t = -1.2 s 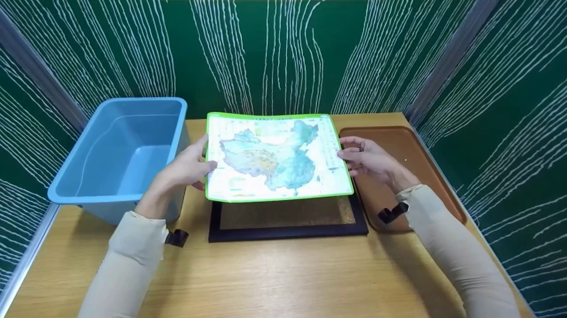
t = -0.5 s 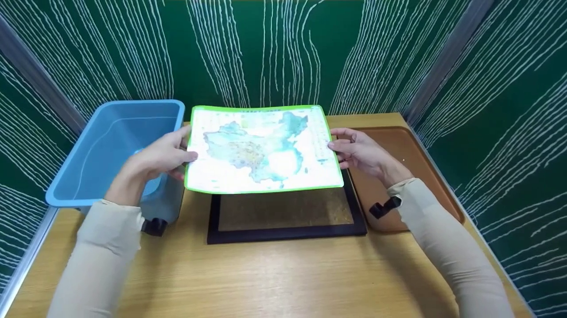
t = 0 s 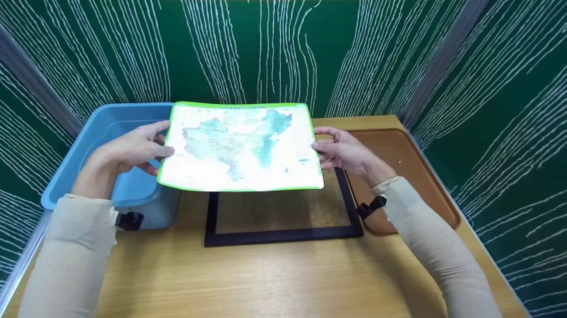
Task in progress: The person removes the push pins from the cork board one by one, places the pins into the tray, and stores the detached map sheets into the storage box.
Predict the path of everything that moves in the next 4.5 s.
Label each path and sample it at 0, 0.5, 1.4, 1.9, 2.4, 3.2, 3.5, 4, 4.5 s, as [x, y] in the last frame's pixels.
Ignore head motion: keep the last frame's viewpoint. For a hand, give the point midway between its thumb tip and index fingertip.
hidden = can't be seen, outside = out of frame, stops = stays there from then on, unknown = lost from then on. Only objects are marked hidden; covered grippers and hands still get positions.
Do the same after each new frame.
green-bordered map sheet: [241, 146] [219, 142] [195, 146] [186, 148] [176, 150] stops
left hand: [189, 134] [162, 132] [136, 142] [128, 143] [113, 150] [117, 157] stops
right hand: [322, 137] [305, 131] [277, 130] [268, 129] [258, 129] [254, 131] stops

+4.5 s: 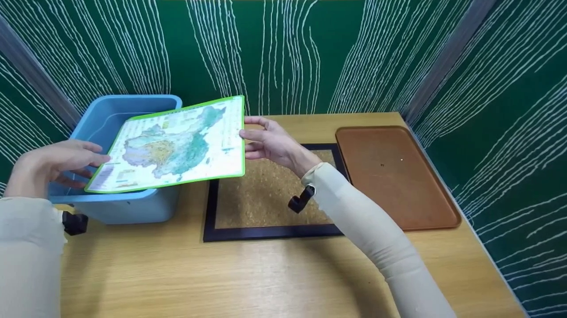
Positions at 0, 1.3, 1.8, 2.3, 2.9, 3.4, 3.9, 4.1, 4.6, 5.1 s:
left hand: [116, 153] [149, 190] [153, 193] stops
right hand: [252, 125] [240, 124] [235, 124] [227, 124] [212, 129] [203, 138] [200, 141] stops

